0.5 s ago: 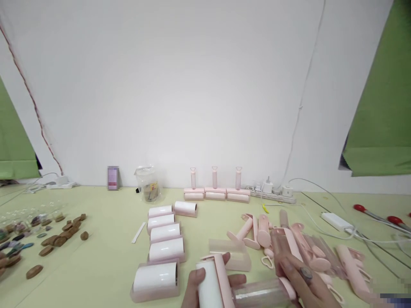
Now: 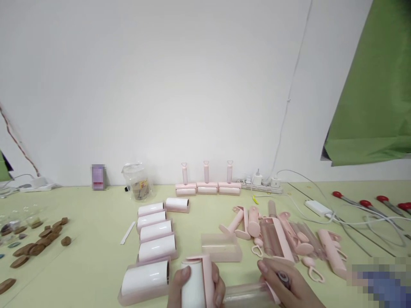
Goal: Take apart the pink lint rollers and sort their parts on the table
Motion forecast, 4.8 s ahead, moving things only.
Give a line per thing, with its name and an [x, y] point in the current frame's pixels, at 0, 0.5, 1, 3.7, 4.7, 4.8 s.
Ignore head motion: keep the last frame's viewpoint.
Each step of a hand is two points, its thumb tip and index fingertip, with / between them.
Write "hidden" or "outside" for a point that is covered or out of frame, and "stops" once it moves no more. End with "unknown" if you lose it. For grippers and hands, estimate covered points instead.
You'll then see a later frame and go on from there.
pink lint roller frame: [209, 282] [217, 285] [215, 288] [225, 290] [228, 306] [228, 306]
white lint roll: [193, 286] [201, 285] [202, 288] [208, 283] [213, 294] [213, 294]
clear handle tube: [247, 296] [250, 305] [250, 285] [255, 209] hidden hidden
clear-handled screwdriver: [283, 278] [282, 232] [280, 200] [263, 207] [273, 303] [273, 303]
left hand: [188, 265]/[219, 278] [199, 269]/[222, 280] [202, 264]/[218, 253] [223, 293]/[225, 274] [232, 296]/[225, 270] [232, 296]/[225, 270]

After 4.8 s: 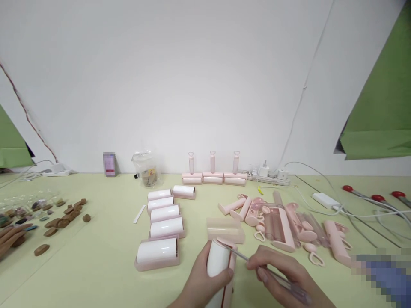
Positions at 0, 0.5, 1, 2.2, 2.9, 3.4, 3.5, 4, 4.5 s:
pink lint roller frame: [231, 275] [227, 270] [232, 271] [264, 296] stops
white lint roll: [217, 267] [215, 262] [212, 260] [214, 251] [209, 240] [233, 228] [238, 218] [234, 212] [235, 237]
clear-handled screwdriver: [273, 275] [257, 273] [239, 268] [259, 275] [268, 232] [256, 212] [255, 202] [258, 193] [289, 230]
left hand: [234, 270]/[229, 249] [233, 265]/[229, 245] [226, 251]/[216, 246] [221, 255]/[217, 234] [211, 248]/[207, 228] [237, 239]/[233, 214] [244, 225]/[239, 206] [241, 215]/[233, 201] [238, 225]/[243, 219]
right hand: [261, 270]/[251, 273] [256, 274]/[239, 271] [241, 279]/[230, 278] [253, 274]/[244, 272] [254, 218]/[258, 232] [250, 213]/[247, 215] [249, 199]/[249, 204] [258, 191]/[252, 193] [295, 220]/[289, 221]

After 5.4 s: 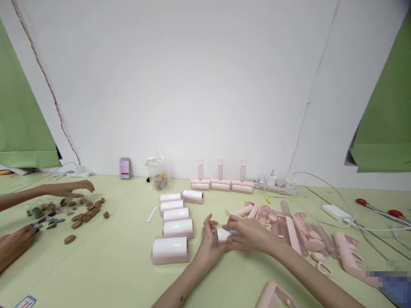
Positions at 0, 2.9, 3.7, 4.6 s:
white lint roll: [223, 234] [195, 202] stops
translucent pink roller cover: [223, 244] [195, 209] stops
clear-handled screwdriver: hidden hidden [260, 232] [284, 245]
pink lint roller frame: [242, 183] [243, 195] [236, 242] [241, 275]
white lint roll: [242, 188] [242, 203] [237, 251] [227, 271]
translucent pink roller cover: [242, 192] [243, 207] [237, 256] [228, 235]
clear handle tube: [243, 173] [247, 181] [247, 232] [266, 293]
pink heart-loop handle insert: [243, 162] [250, 165] [254, 221] hidden
left hand: [228, 242]/[212, 217] [222, 237]/[220, 207] [231, 259]/[223, 231] [241, 265]/[234, 253]
right hand: [231, 237]/[224, 229] [239, 178]/[245, 182] [242, 224]/[248, 231] [283, 227]/[270, 238]

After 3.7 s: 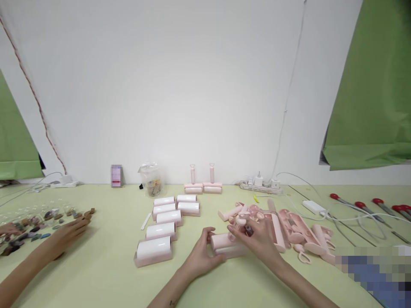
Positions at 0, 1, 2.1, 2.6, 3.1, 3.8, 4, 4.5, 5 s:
clear-handled screwdriver: [248, 229] [268, 239] hidden hidden [238, 271] [242, 257] [242, 260] [243, 239] [241, 224]
pink lint roller frame: [227, 240] [234, 271] [227, 274] [230, 257] [230, 275] [234, 280] stops
white lint roll: [229, 249] [220, 271] [215, 270] [218, 257] [212, 253] [200, 238] [200, 239] [198, 240] [194, 230]
translucent pink roller cover: [230, 254] [222, 238] stops
clear handle tube: [236, 229] [257, 289] hidden hidden hidden hidden hidden [251, 302] [251, 302]
round pink end cap: hidden hidden hidden [219, 247] [213, 243] [206, 234] [205, 234] [210, 231] [214, 242]
left hand: [224, 258]/[216, 232] [232, 261]/[227, 252] [228, 263]/[225, 251] [234, 256]/[227, 250] [224, 251]/[215, 242] [200, 241]/[201, 226] [201, 242]/[202, 227] [198, 243]/[200, 225] [200, 233]/[196, 215]
right hand: [232, 223]/[238, 230] [267, 222]/[256, 234] unknown

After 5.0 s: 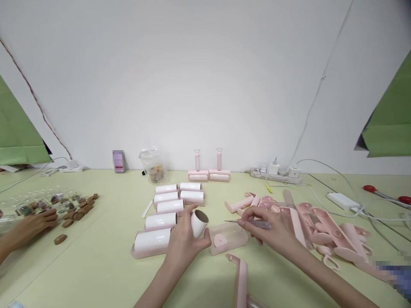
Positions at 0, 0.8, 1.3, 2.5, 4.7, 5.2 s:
clear-handled screwdriver: [254, 223] [237, 195] [236, 207] [287, 198] hidden hidden
pink lint roller frame: [242, 283] [242, 283] [242, 283] [242, 283] hidden [214, 251]
white lint roll: [197, 224] [230, 215] [235, 221] [201, 206] [196, 205] [196, 205]
translucent pink roller cover: [228, 238] [228, 238] [228, 238] [203, 214] [195, 212] [195, 212]
clear handle tube: [256, 303] [256, 303] [256, 303] [256, 303] hidden [240, 251]
left hand: [204, 229]/[199, 208] [239, 220]/[229, 201] [244, 225]/[233, 204] [202, 211]/[212, 200] unknown
right hand: [241, 217]/[246, 223] [231, 198]/[234, 201] [234, 204]/[237, 209] [289, 179]/[280, 183] unknown

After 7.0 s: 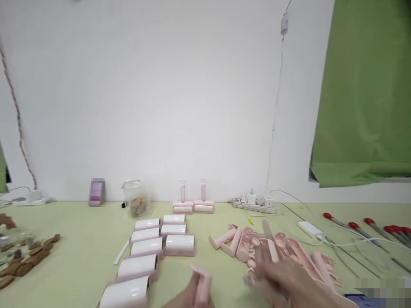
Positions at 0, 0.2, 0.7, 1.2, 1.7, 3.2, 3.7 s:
pink lint roller frame: [203, 288] [208, 234] [223, 230] [224, 228] hidden hidden hidden
clear handle tube: [256, 281] [250, 239] hidden hidden hidden hidden hidden
pink lint roller: [204, 204] [204, 204] [204, 204] [204, 204] [203, 206] [244, 262] outside
translucent pink roller cover: [204, 211] [204, 211] [204, 211] [204, 211] [203, 212] [204, 279] [191, 258]
left hand: [205, 267]/[211, 269] [216, 220]/[210, 219] [228, 225]/[225, 224] [231, 226]/[227, 222] [216, 279]/[219, 262] [205, 283]/[189, 259] [188, 257]/[208, 271]
right hand: [261, 273]/[258, 274] [258, 243]/[246, 240] [261, 244]/[251, 248] [243, 220]/[234, 218] [200, 197]/[202, 194] [276, 230]/[268, 232] [248, 278]/[240, 276]

